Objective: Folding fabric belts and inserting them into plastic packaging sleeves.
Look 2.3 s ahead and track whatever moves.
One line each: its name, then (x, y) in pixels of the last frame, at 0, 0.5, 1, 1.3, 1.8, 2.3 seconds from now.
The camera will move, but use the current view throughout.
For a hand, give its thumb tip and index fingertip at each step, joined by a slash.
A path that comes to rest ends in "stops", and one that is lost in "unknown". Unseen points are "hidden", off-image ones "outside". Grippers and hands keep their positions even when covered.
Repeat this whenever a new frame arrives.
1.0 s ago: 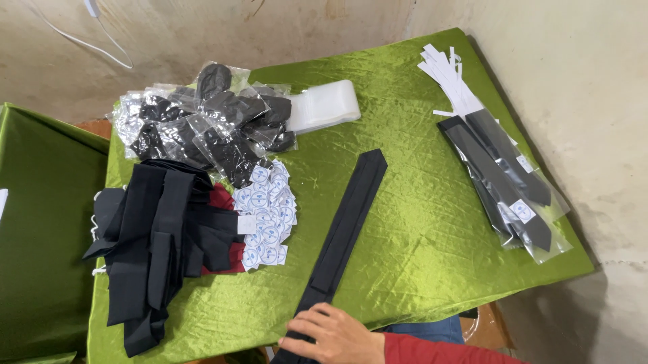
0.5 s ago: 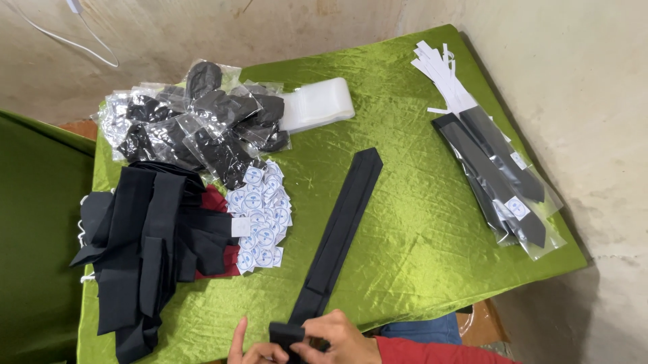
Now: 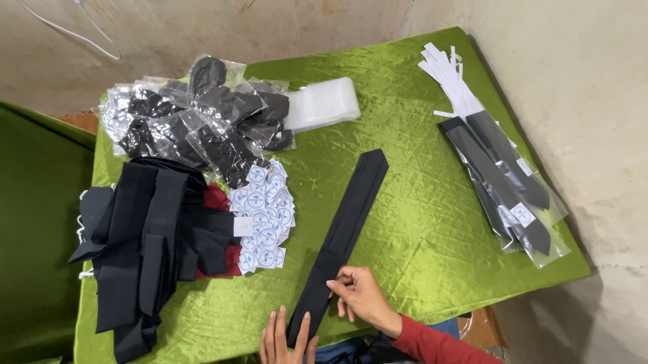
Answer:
left hand: (314, 334)/(306, 311) (322, 339)/(309, 311) (323, 346)/(308, 319) (314, 344)/(312, 320) (306, 341)/(314, 319) (306, 343)/(307, 325)
right hand: (325, 284)/(333, 293) (336, 265)/(347, 267) (326, 284)/(320, 260) (338, 248)/(333, 213) (339, 227)/(334, 195) (327, 294)/(317, 250)

